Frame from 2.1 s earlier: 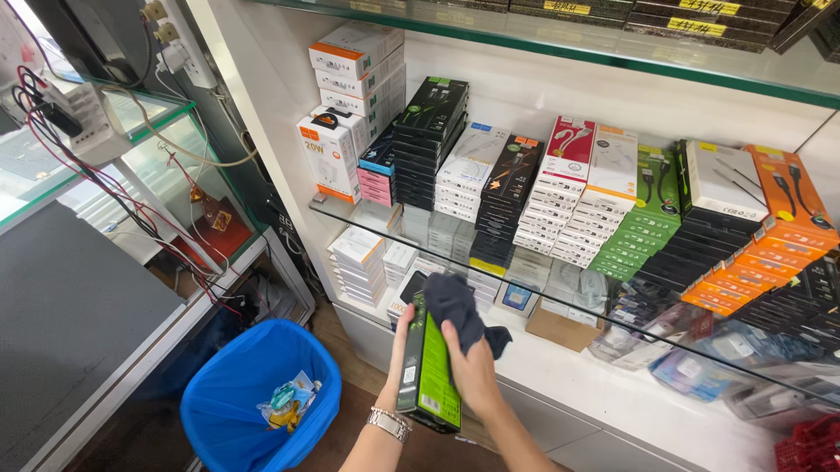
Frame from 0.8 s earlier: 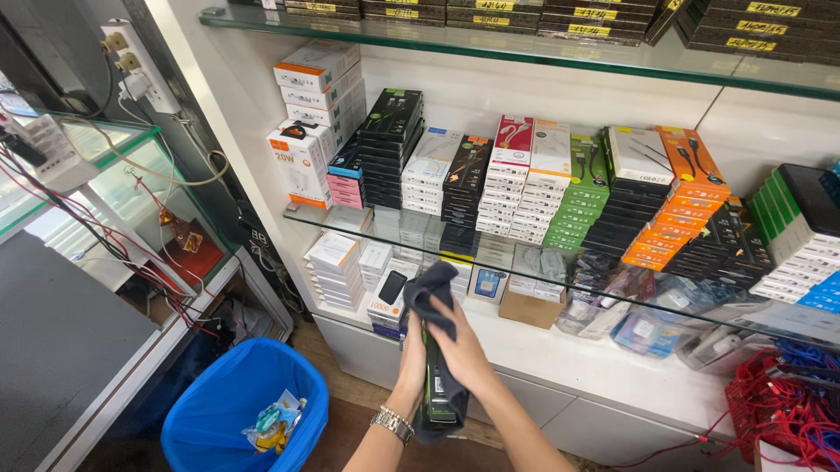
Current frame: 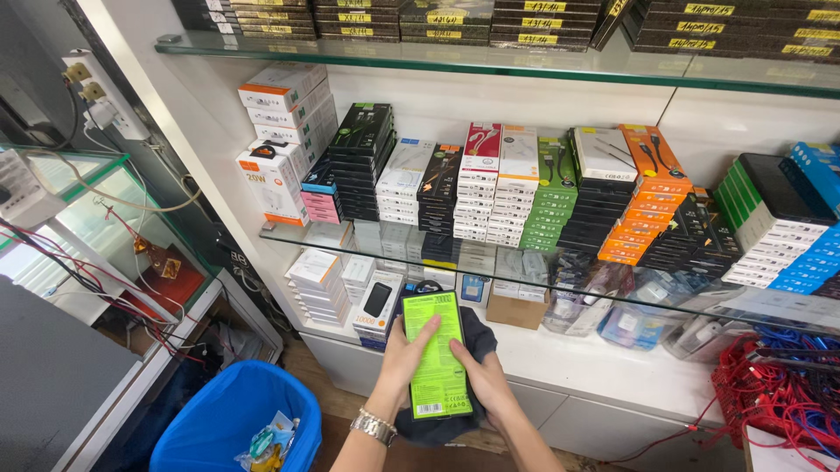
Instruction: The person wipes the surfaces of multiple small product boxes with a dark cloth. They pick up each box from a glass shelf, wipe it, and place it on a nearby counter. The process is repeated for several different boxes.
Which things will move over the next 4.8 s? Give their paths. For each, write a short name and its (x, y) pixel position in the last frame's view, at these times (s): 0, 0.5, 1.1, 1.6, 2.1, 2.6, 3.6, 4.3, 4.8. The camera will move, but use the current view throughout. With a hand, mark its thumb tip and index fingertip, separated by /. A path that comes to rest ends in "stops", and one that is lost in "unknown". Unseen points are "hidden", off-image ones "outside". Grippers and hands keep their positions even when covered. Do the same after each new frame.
dark grey cloth: (472, 361) (467, 366) (432, 363) (464, 330) (453, 356) (485, 246) (469, 239) stops
green and black product box: (437, 355) (410, 332) (398, 344) (419, 385) (416, 381) (408, 354) (504, 414) outside outside
left hand: (432, 319)/(422, 313) (378, 302)/(390, 302) (383, 317)/(422, 314) (438, 346)/(439, 331) (415, 353)/(409, 313) (369, 322)/(397, 316) (507, 362)/(493, 364) outside outside
right hand: (456, 339)/(456, 322) (451, 374)/(459, 346) (421, 404)/(429, 377) (459, 325)/(453, 322) (455, 303)/(451, 306) (423, 265)/(430, 233) (535, 420)/(537, 401) outside outside

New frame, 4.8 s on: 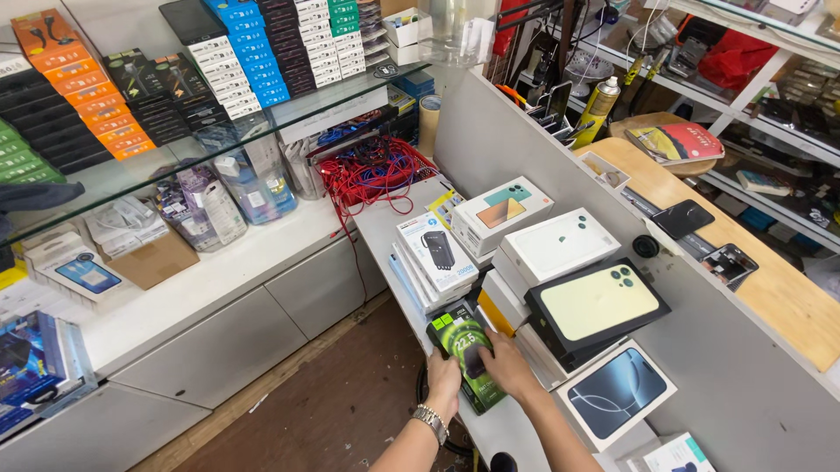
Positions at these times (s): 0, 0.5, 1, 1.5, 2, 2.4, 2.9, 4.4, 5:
dark grey cloth: (29, 199) (29, 199) (29, 199) (29, 199) (29, 199) (29, 199) (29, 199) outside (70, 324)
green and black product box: (470, 357) (478, 369) (481, 341) (481, 341) hidden hidden hidden hidden hidden
blue power bank box: (24, 358) (24, 358) (24, 358) (24, 358) (24, 358) (24, 358) (61, 362) outside outside
left hand: (454, 355)/(437, 340) (445, 334)/(441, 324) (342, 315)/(348, 305) (182, 348)/(191, 337) (14, 397)/(26, 388) outside/(4, 428) (62, 404)/(60, 408) outside outside
right hand: (480, 347)/(489, 328) (462, 329)/(463, 323) (351, 315)/(353, 308) (186, 343)/(195, 334) (59, 371)/(68, 370) (72, 367)/(88, 363) (89, 371)/(109, 368) outside outside/(19, 291)

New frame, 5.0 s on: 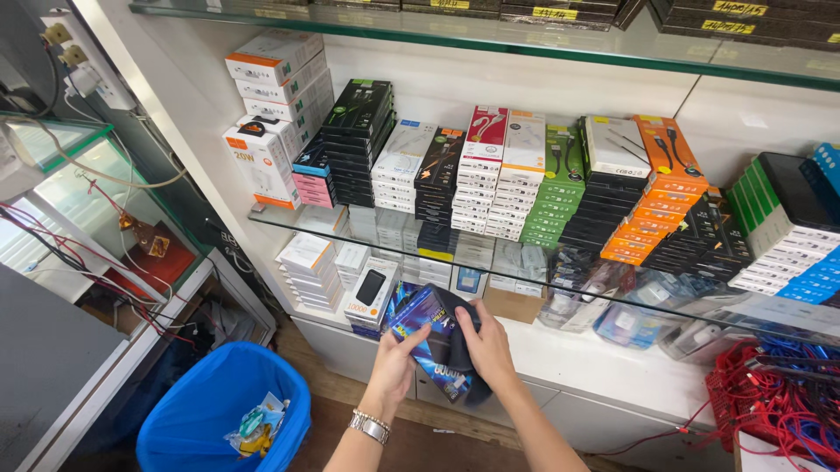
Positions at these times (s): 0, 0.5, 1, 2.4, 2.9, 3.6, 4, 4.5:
dark grey cloth: (462, 338) (450, 309) (491, 341) (456, 305) (439, 342) (436, 261) (438, 242) (446, 243)
blue power bank box: (433, 341) (403, 315) (451, 313) (422, 319) (405, 305) (407, 325) (412, 323) (453, 328)
left hand: (426, 327)/(426, 314) (413, 289)/(428, 291) (368, 284)/(422, 282) (435, 323)/(428, 298) (410, 296)/(409, 285) (356, 280)/(388, 280) (364, 280)/(395, 282) (414, 277)/(443, 291)
right hand: (458, 310)/(469, 305) (439, 302)/(456, 291) (511, 295)/(506, 283) (459, 282)/(459, 269) (447, 307)/(425, 313) (433, 248)/(446, 226) (430, 255)/(429, 229) (487, 290)/(479, 287)

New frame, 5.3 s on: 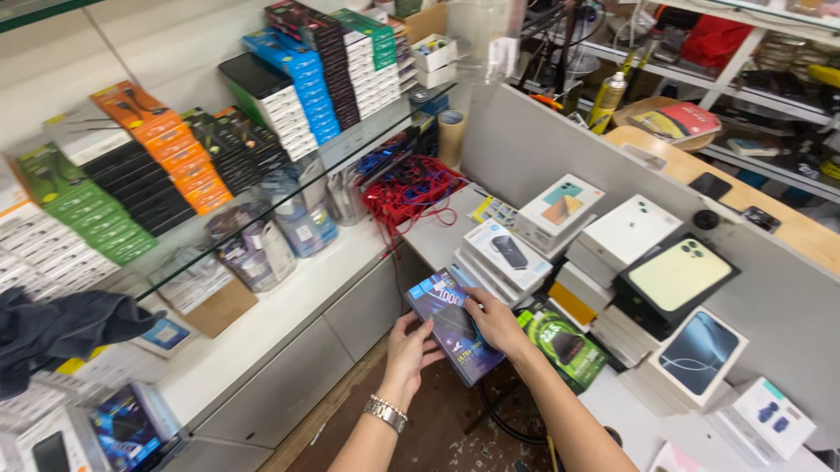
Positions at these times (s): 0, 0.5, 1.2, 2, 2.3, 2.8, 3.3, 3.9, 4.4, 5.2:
dark grey cloth: (59, 330) (59, 330) (59, 330) (59, 330) (59, 330) (54, 349) (195, 384) (142, 409) (199, 369) (180, 361)
blue power bank box: (455, 326) (531, 341) (538, 348) hidden hidden hidden hidden hidden hidden hidden
blue power bank box: (129, 426) (129, 426) (129, 426) (129, 426) (129, 426) (129, 426) (171, 420) (138, 391) (122, 410) (180, 411)
left hand: (430, 321)/(423, 314) (512, 349)/(503, 350) (506, 327)/(489, 327) (248, 358)/(251, 348) (143, 404)/(150, 390) (91, 457)/(97, 448) (159, 462)/outside (137, 428)/(139, 430) outside/(49, 448) (180, 418)/(151, 403)
right hand: (470, 300)/(466, 290) (545, 319)/(537, 310) (530, 315)/(528, 303) (262, 349)/(261, 341) (145, 351)/(134, 326) (86, 366)/(88, 333) (183, 375)/(196, 358) (141, 422)/(138, 386) (166, 363)/(186, 353) (158, 373)/(168, 349)

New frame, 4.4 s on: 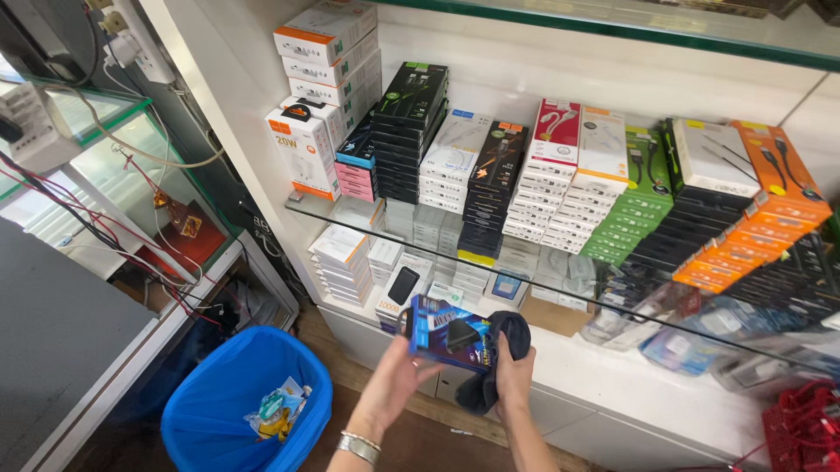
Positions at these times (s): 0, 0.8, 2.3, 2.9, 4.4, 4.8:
dark grey cloth: (499, 354) (533, 382) (662, 421) (640, 447) (491, 259) (472, 236)
blue power bank box: (453, 336) (492, 415) (580, 436) (559, 463) (450, 338) (460, 300)
left hand: (406, 341)/(424, 331) (496, 430)/(492, 389) (527, 415)/(523, 392) (501, 424)/(505, 402) (417, 281)/(453, 286) (436, 253)/(446, 260)
right hand: (497, 335)/(507, 337) (532, 396)/(545, 375) (666, 426)/(690, 406) (630, 468)/(661, 424) (508, 301)/(506, 253) (483, 280)/(485, 243)

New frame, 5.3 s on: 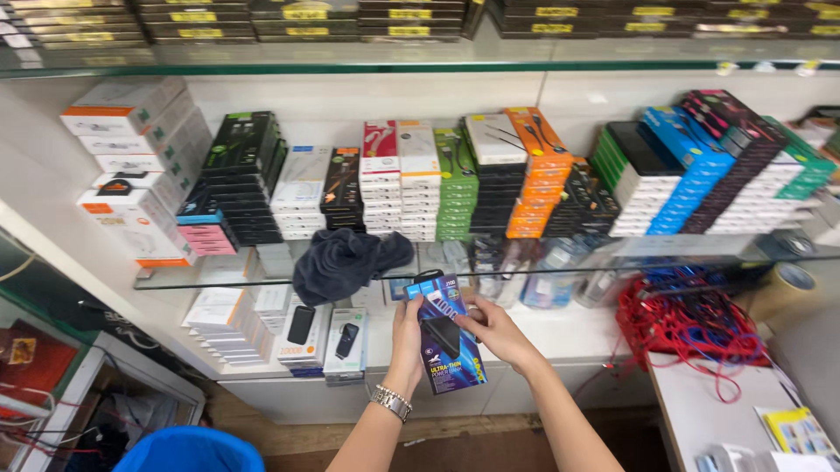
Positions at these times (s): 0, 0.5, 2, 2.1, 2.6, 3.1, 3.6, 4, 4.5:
blue power bank box: (446, 333) outside outside outside outside hidden hidden hidden hidden
white power bank box: (346, 341) (346, 341) (346, 341) (346, 341) (346, 341) (346, 341) (346, 341) (352, 345) (373, 342)
left hand: (416, 297)/(423, 296) (625, 409)/(621, 407) outside outside (679, 439)/(680, 434) (489, 362)/(490, 358) (346, 357)/(348, 350) (336, 366)/(338, 360) (346, 344)/(351, 351)
right hand: (456, 319)/(455, 306) (678, 437)/(669, 416) outside outside (694, 439)/(683, 428) (503, 361)/(495, 357) (382, 346)/(379, 347) (367, 359)/(374, 357) (392, 340)/(390, 346)

